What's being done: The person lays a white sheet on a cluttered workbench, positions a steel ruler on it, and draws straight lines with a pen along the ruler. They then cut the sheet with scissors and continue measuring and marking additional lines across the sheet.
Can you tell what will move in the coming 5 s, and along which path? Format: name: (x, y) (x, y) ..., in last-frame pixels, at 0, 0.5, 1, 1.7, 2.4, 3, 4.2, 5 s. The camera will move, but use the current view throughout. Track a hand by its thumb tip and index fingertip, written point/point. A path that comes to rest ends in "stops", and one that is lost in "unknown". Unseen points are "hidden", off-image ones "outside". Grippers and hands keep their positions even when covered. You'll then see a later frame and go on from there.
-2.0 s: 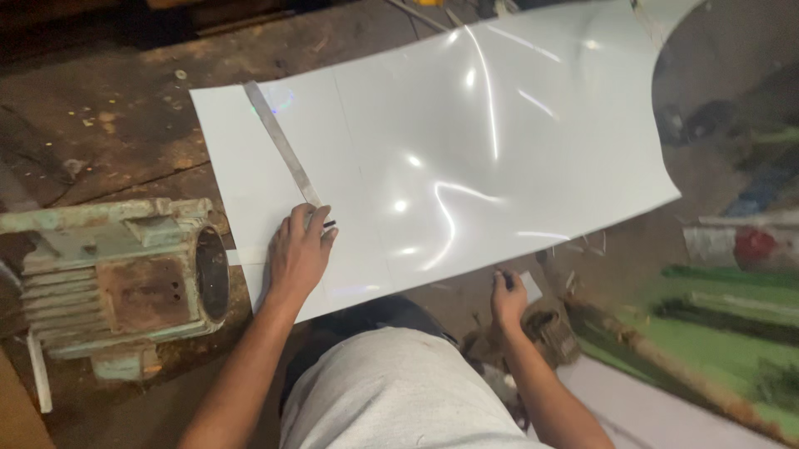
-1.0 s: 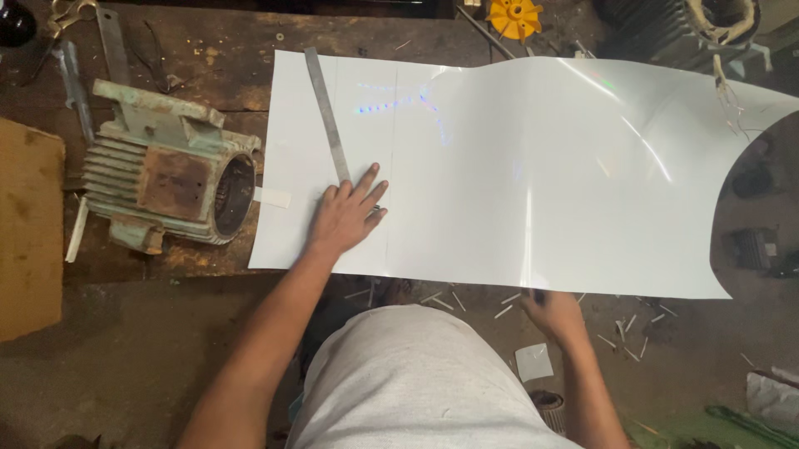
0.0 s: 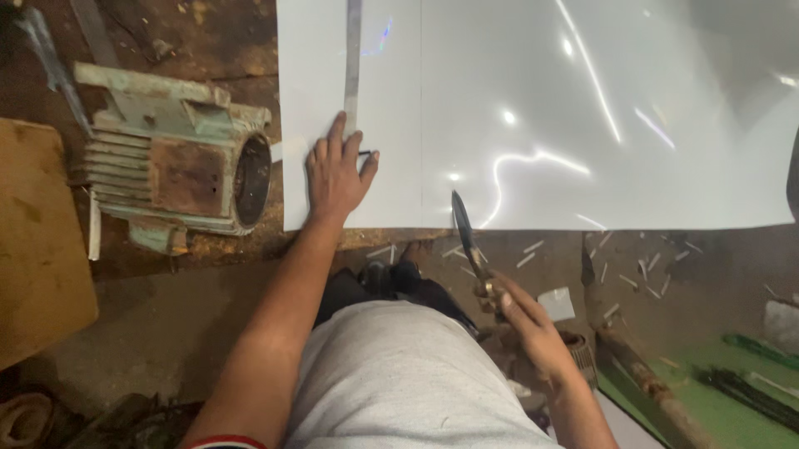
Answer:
steel ruler: (352, 69) (357, 98) (355, 89) stops
gold-handled scissors: (476, 256) (449, 301) (432, 276) (430, 280) (433, 268) (433, 247) (431, 226) (431, 199)
right hand: (501, 303)/(494, 282) (452, 335)/(460, 329) (422, 306)/(430, 321) (418, 308)/(430, 323) (423, 298)/(433, 316) (427, 277)/(432, 295) (421, 249)/(430, 270) (421, 221)/(432, 245)

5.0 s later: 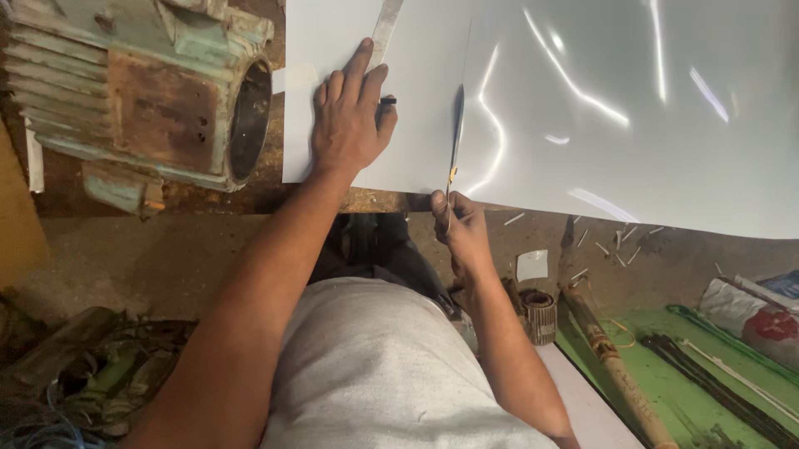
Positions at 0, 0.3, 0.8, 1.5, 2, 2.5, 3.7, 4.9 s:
gold-handled scissors: (453, 170) (454, 156) (456, 140) (460, 99) (461, 75) (462, 52) outside outside
right hand: (438, 194)/(445, 220) (442, 179)/(443, 203) (443, 160)/(439, 186) (450, 123)/(443, 151) (446, 96)/(444, 126) (446, 76)/(451, 112) (456, 3)/(455, 50) outside

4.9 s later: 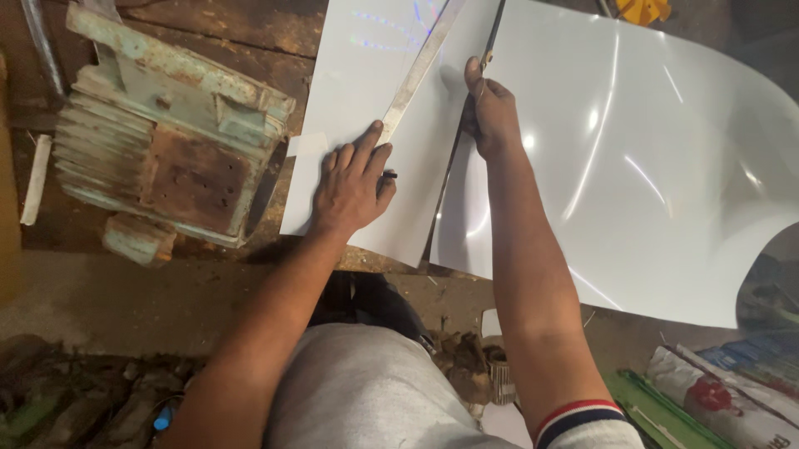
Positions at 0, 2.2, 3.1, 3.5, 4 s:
large white glossy sheet: (618, 160) hidden outside outside hidden
rectangular white sheet piece: (381, 112) (385, 140) (416, 142) (458, 171) (483, 188)
steel ruler: (409, 87) (409, 87) (456, 101) (469, 128) (494, 119)
gold-handled scissors: (487, 56) (421, 106) (449, 141) (492, 175) (532, 176)
red pencil with black end: (388, 176) hidden (381, 217) (445, 207) (424, 239)
right hand: (472, 56)/(465, 91) (427, 264)/(434, 239) (409, 167)/(425, 129) (473, 196)/(468, 165) (504, 192)/(502, 162)

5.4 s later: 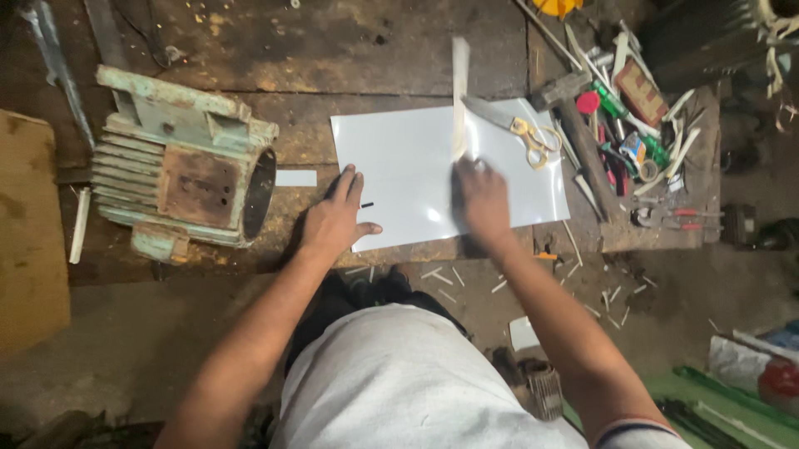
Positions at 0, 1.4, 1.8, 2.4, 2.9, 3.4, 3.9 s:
steel ruler: (459, 115) (426, 217) (420, 196) (404, 164) (345, 176) (338, 169) (335, 167)
red pencil with black end: (366, 206) (348, 217) (346, 218) (345, 217) (346, 215) (339, 219) (339, 221)
left hand: (380, 233)/(356, 174) (351, 222)/(340, 186) (358, 243)/(339, 181) (351, 236)/(340, 188) stops
right hand: (461, 191)/(459, 160) (433, 196)/(443, 188) (457, 212)/(438, 188) (405, 214)/(403, 182) (372, 227)/(362, 196) (359, 240)/(350, 195) (355, 237)/(351, 193)

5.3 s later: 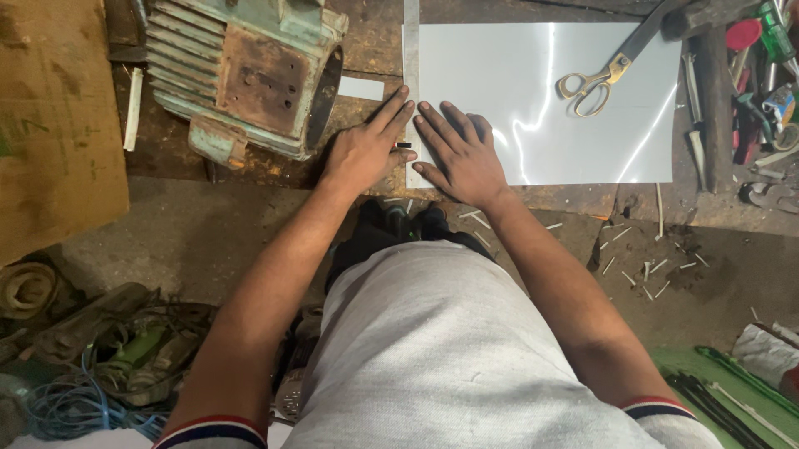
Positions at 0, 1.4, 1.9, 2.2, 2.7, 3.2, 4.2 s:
red pencil with black end: (402, 146) (505, 164) (497, 180) (472, 223) (401, 166) (402, 163) (404, 211)
left hand: (412, 159)/(406, 101) (410, 151)/(408, 97) (415, 156)/(423, 92) (413, 155)/(457, 88) (408, 156)/(474, 90) (410, 156)/(468, 91) (409, 156)/(462, 93)
right hand: (417, 166)/(421, 116) (536, 178)/(534, 170) (522, 207)/(524, 196) (483, 237)/(487, 223) (397, 212)/(398, 174) (403, 205)/(404, 167) (406, 255)/(406, 218)

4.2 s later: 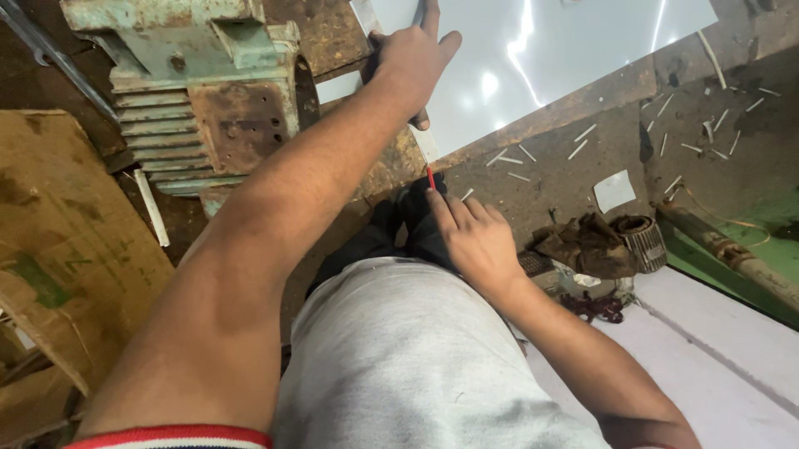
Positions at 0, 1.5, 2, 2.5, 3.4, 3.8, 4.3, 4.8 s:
steel ruler: (388, 60) (388, 60) (388, 60) (388, 60) (388, 60) (388, 60) (377, 49) (359, 61)
red pencil with black end: (432, 181) hidden (347, 25) (391, 29) (465, 38) (453, 60) (475, 62) (476, 67)
small white strip: (338, 87) (338, 87) (338, 87) (338, 87) (338, 87) (360, 56) (389, 15) (387, 49)
left hand: (412, 125)/(438, 34) (408, 63)/(460, 28) (409, 81)/(462, 27) (411, 102)/(465, 26) (376, 100)/(363, 58) (352, 76)/(346, 60) (411, 74)/(406, 66) (398, 79)/(389, 54)
right hand: (453, 223)/(436, 187) (396, 144)/(396, 130) (348, 99)/(346, 39) (416, 180)/(410, 149) (480, 40)/(477, 31) (472, 59)/(468, 50) (475, 67)/(484, 44) (483, 65)/(484, 48)

